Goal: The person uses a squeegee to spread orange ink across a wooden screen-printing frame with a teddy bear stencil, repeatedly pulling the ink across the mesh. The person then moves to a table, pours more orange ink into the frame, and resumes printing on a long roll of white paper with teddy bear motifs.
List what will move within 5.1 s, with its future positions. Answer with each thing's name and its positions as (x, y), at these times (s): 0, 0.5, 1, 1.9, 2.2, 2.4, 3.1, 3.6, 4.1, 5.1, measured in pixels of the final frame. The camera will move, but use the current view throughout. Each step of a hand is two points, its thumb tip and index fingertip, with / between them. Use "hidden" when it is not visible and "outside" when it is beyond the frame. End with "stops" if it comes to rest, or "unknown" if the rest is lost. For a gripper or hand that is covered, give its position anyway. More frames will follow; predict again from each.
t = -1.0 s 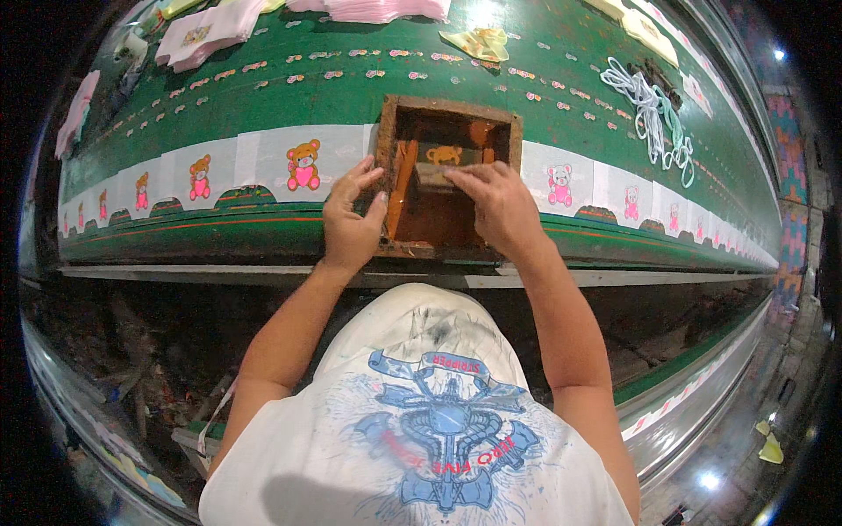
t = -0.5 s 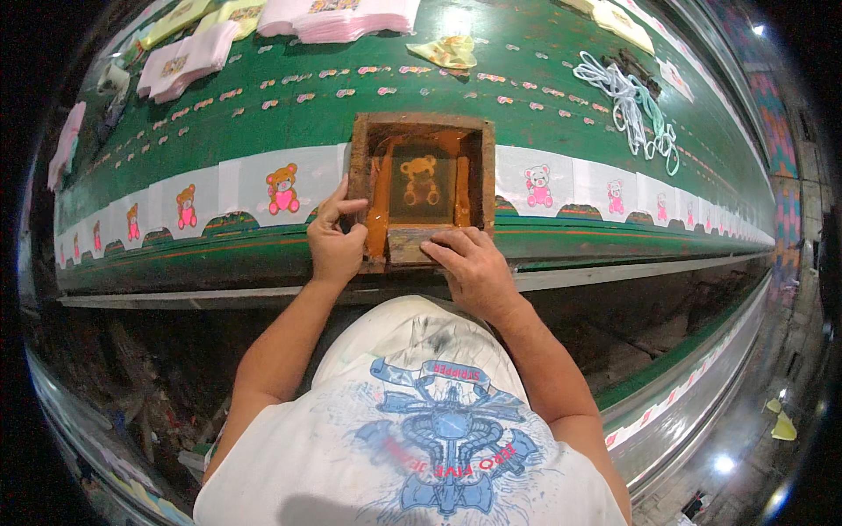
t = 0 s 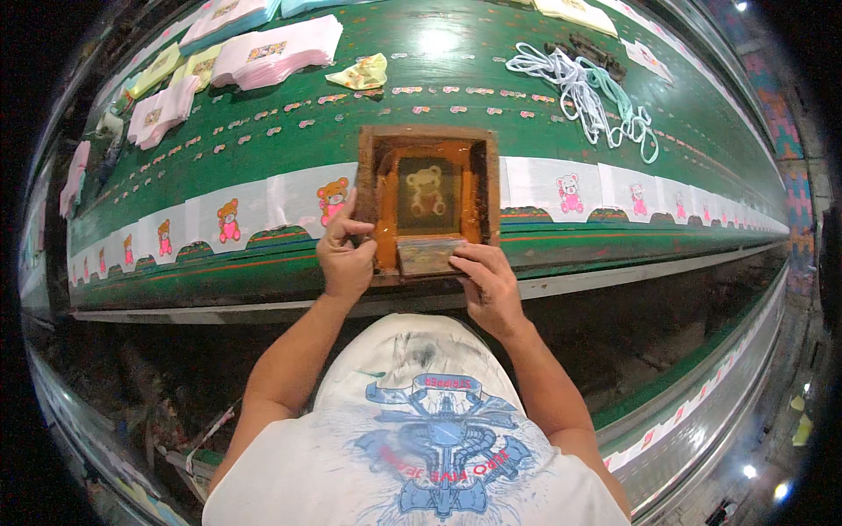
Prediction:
wooden screen-printing frame: (429, 201) (452, 200) (458, 198) (461, 199) (462, 200) (480, 197) (551, 198) (553, 197) (561, 199) (562, 200)
wooden squeegee: (430, 255) (466, 248) (472, 236) (465, 247) (468, 249) (485, 250) (578, 242) (571, 242) (567, 159) (576, 242)
left hand: (369, 239)/(368, 230) (393, 233)/(390, 224) (400, 230)/(396, 229) (408, 233)/(406, 233) (403, 232)/(400, 234) (420, 231)/(417, 233) (503, 223)/(503, 220) (506, 224)/(507, 219) (513, 223)/(512, 224) (515, 224)/(515, 226)
right hand: (464, 278)/(455, 259) (498, 265)/(493, 250) (506, 237)/(484, 221) (498, 263)/(469, 246) (491, 268)/(479, 249) (512, 269)/(508, 249) (593, 259)/(596, 246) (591, 253)/(578, 240) (588, 164)/(576, 151) (590, 259)/(588, 241)

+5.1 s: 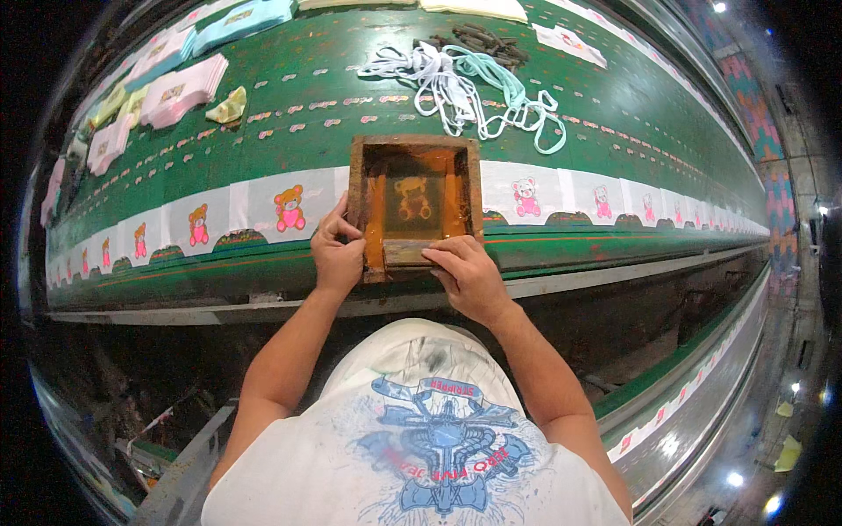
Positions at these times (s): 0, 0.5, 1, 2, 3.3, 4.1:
wooden screen-printing frame: (414, 206) (494, 201) (512, 204) (520, 205) (571, 206) (589, 208)
wooden squeegee: (414, 252) (500, 248) (533, 245) (526, 166) (580, 246) (612, 243)
left hand: (359, 237)/(354, 239) (440, 229)/(438, 231) (461, 228)/(458, 227) (472, 231)/(470, 233) (530, 228)/(532, 231) (557, 229)/(559, 227)
right hand: (439, 272)/(428, 251) (520, 269)/(523, 251) (551, 265)/(551, 250) (551, 175)/(533, 158) (593, 261)/(596, 245) (618, 257)/(617, 244)

